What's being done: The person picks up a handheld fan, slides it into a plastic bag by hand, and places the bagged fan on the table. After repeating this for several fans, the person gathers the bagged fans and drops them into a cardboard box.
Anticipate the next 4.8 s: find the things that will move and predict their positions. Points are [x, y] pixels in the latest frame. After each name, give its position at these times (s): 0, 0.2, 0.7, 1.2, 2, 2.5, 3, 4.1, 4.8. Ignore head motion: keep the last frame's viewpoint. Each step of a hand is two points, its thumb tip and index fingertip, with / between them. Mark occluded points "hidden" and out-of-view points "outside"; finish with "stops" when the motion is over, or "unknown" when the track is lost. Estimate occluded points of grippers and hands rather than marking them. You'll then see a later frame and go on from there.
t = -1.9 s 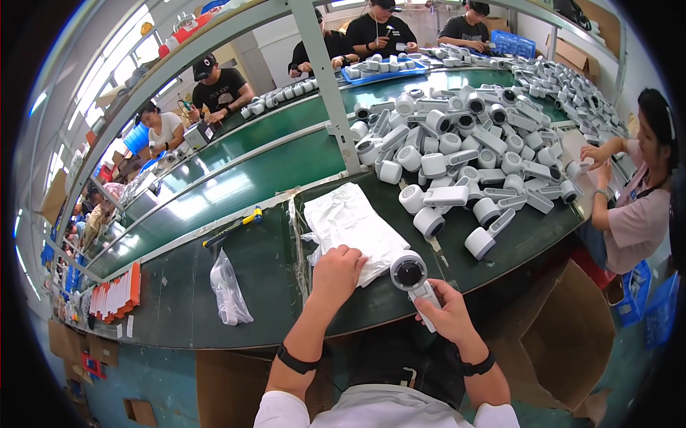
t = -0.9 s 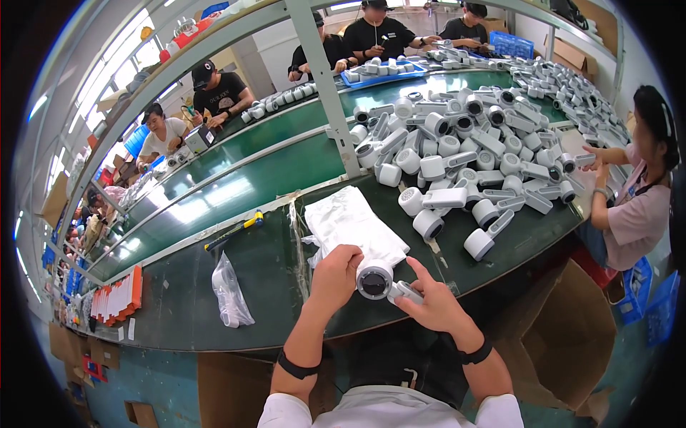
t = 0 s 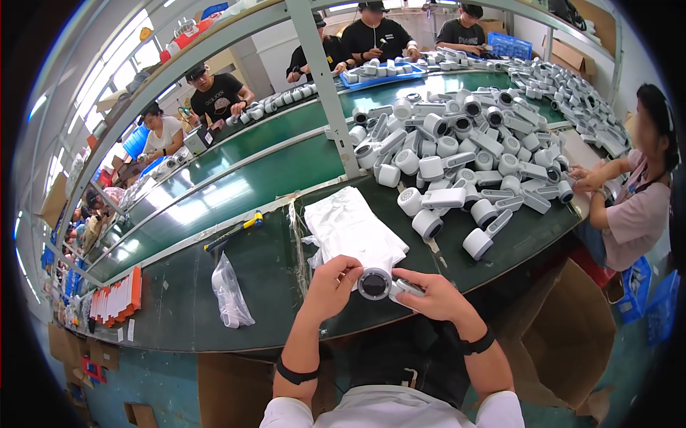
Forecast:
white handheld fan: [386, 286] [387, 280] [395, 252] [376, 264] [187, 303] [211, 286] [209, 292] stops
white handheld fan: [486, 238] [486, 238] [486, 238] [486, 238] [486, 238] [486, 238] [486, 238] [427, 276] [427, 275]
clear plastic bag: [357, 240] [361, 245] [393, 251] [378, 268] [192, 308] [211, 286] [209, 292] stops
left hand: [359, 271]/[359, 267] [364, 275]/[361, 271] [400, 309]/[400, 306] [383, 291]/[381, 272] [200, 317]/[193, 321] [216, 305]/[205, 303] [306, 306]/[300, 294] [366, 268]/[362, 265] [360, 262]/[360, 251]
right hand: [399, 298]/[395, 270] [398, 295]/[400, 266] [397, 276]/[419, 246] [382, 287]/[388, 263] [394, 297]/[395, 292] [397, 294]/[399, 290] [507, 235]/[502, 220] [430, 289]/[439, 280] [428, 287]/[436, 281]

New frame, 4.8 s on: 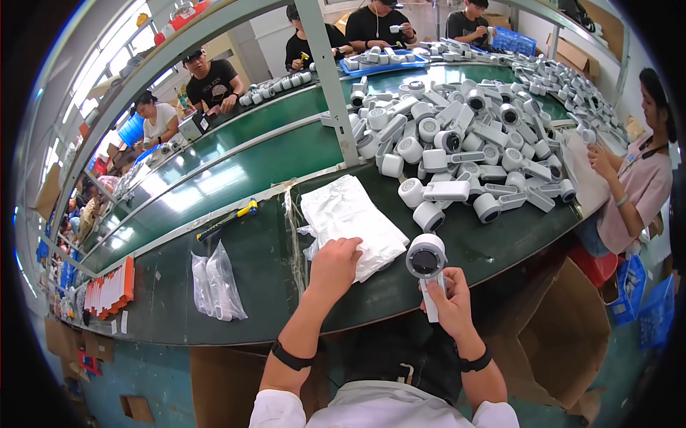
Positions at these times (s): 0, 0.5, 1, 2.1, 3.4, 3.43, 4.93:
white handheld fan: [429, 271] [420, 276] [406, 287] [394, 273] [272, 258] [257, 261] [235, 275]
clear plastic bag: [353, 228] [354, 228] [356, 231] [366, 240] [273, 261] [260, 264] [236, 278]
left hand: [359, 255]/[359, 243] [362, 251]/[362, 242] [364, 249]/[362, 245] [380, 272]/[378, 266] [288, 288]/[279, 277] [274, 288]/[263, 281] [320, 298]/[314, 292]
right hand: [429, 283]/[437, 277] [421, 287]/[429, 281] [410, 298]/[417, 284] [399, 290]/[404, 265] [377, 308]/[376, 302] [378, 309]/[378, 302] [457, 207]/[450, 182]

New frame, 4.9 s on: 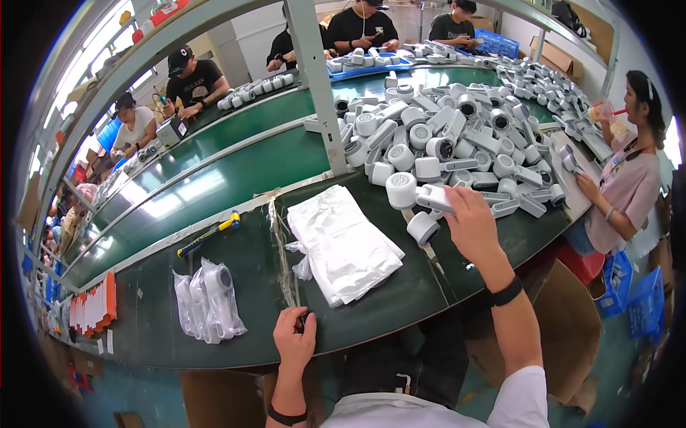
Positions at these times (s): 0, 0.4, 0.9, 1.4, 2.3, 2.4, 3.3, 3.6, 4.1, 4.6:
white handheld fan: [422, 195] [432, 286] [426, 286] [412, 292] [412, 294] [410, 296] [399, 299] [396, 294] [380, 267] [378, 245]
clear plastic bag: hidden [343, 241] [343, 243] [346, 245] [346, 244] [349, 245] [358, 254] [366, 259] [376, 262] [381, 251]
left hand: [310, 316]/[305, 310] [362, 294]/[360, 281] [353, 277]/[351, 272] [355, 273]/[350, 262] [351, 266]/[348, 262] [351, 264]/[350, 260] [361, 288]/[362, 283] [364, 281]/[363, 276] [389, 296]/[389, 290] [364, 283]/[354, 266]
right hand: [450, 216]/[443, 191] [416, 330]/[411, 304] [417, 323]/[414, 299] [409, 314]/[409, 302] [407, 315]/[410, 304] [407, 317]/[407, 301] [403, 321]/[405, 282] [404, 313]/[427, 259] [392, 288]/[405, 252] [387, 259]/[394, 244]

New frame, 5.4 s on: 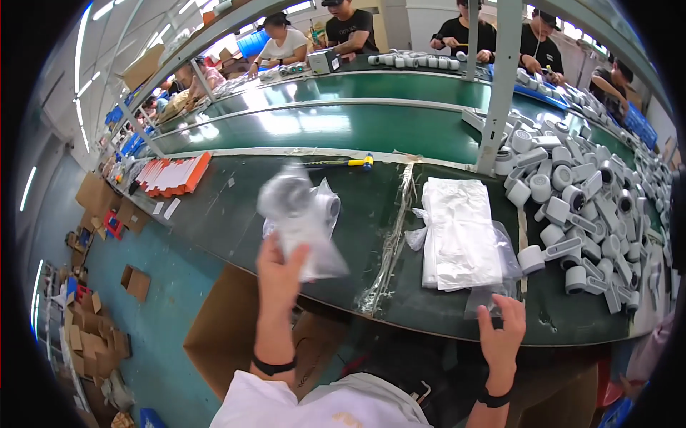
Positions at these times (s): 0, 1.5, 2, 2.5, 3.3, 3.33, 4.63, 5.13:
white handheld fan: [289, 212] [267, 216] stops
white handheld fan: [544, 255] [544, 255] [544, 255] [544, 255] [544, 255] [544, 255] [467, 323] [454, 303]
clear plastic bag: [299, 224] [267, 216] stops
clear plastic bag: [493, 273] [466, 280] [473, 277] [471, 270] [439, 269] [440, 267] [459, 260] [458, 262]
left hand: [302, 244]/[296, 231] [439, 284]/[442, 282] [454, 280]/[456, 270] [450, 272]/[448, 267] [404, 240]/[408, 230] [406, 240]/[410, 229] [455, 261]/[453, 254] [444, 274]/[447, 269]
right hand: [482, 312]/[495, 298] [458, 283]/[458, 280] [466, 285]/[469, 278] [469, 285]/[470, 280] [538, 259]/[548, 243] [544, 258]/[551, 242] [457, 342]/[476, 306] [456, 316]/[463, 283]

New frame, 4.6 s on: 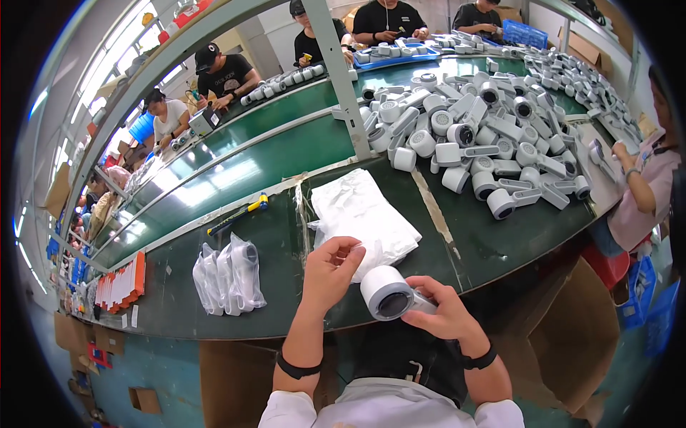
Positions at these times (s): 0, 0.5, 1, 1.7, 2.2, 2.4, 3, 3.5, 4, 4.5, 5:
white handheld fan: [400, 297] [380, 287] [382, 294] [378, 269] [396, 259] [399, 268] [400, 213] [426, 219] [476, 231] [486, 235] [485, 239]
clear plastic bag: [370, 246] [367, 249] [368, 250] [367, 243] [353, 231] [337, 225] [365, 246] [386, 254] [430, 251] [439, 256] [442, 242]
left hand: [361, 250]/[359, 245] [356, 266]/[357, 259] [349, 254]/[348, 250] [351, 260]/[352, 253] [368, 268]/[366, 262] [341, 246]/[340, 243] [363, 259]/[358, 248] [373, 257]/[371, 253] [418, 254]/[418, 248] [431, 259]/[425, 245] [419, 251]/[422, 246]
right hand: [402, 317]/[404, 278] [389, 295]/[381, 264] [395, 302]/[396, 262] [385, 282]/[390, 254] [400, 266]/[405, 244] [404, 276]/[411, 246] [385, 243]/[395, 229] [411, 251]/[420, 234] [454, 260]/[465, 245] [463, 261]/[478, 244] [463, 263]/[479, 247]

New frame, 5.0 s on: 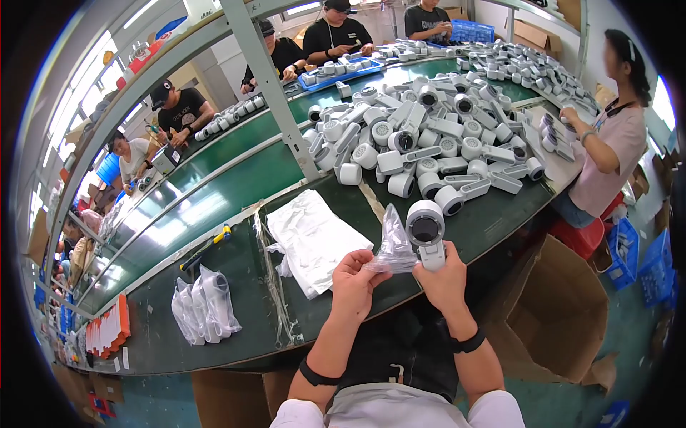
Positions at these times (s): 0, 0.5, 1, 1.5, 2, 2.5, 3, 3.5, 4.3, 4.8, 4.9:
white handheld fan: [428, 236] [428, 254] [419, 297] [402, 261] [395, 246] [366, 237] [358, 239] [366, 243] [363, 238] [289, 253] [262, 253]
clear plastic bag: [393, 246] [398, 267] [409, 270] [401, 244] [380, 232] [355, 225] [355, 231] [349, 228] [360, 236] [282, 248] [258, 253]
left hand: [372, 258]/[374, 253] [384, 253]/[394, 253] [392, 264]/[406, 261] [396, 272]/[402, 254] [389, 282]/[392, 271] [383, 275]/[382, 264] [387, 271]/[385, 257] [343, 264]/[337, 253] [365, 290]/[363, 280] [300, 272]/[304, 259] [276, 284]/[277, 276]
right hand: [418, 262]/[432, 245] [417, 281]/[434, 260] [433, 310]/[431, 263] [408, 284]/[416, 260] [397, 271]/[405, 240] [376, 270]/[395, 227] [368, 268]/[387, 225] [376, 247]/[375, 241] [378, 242]/[379, 243] [355, 266]/[352, 255] [344, 288]/[341, 280]

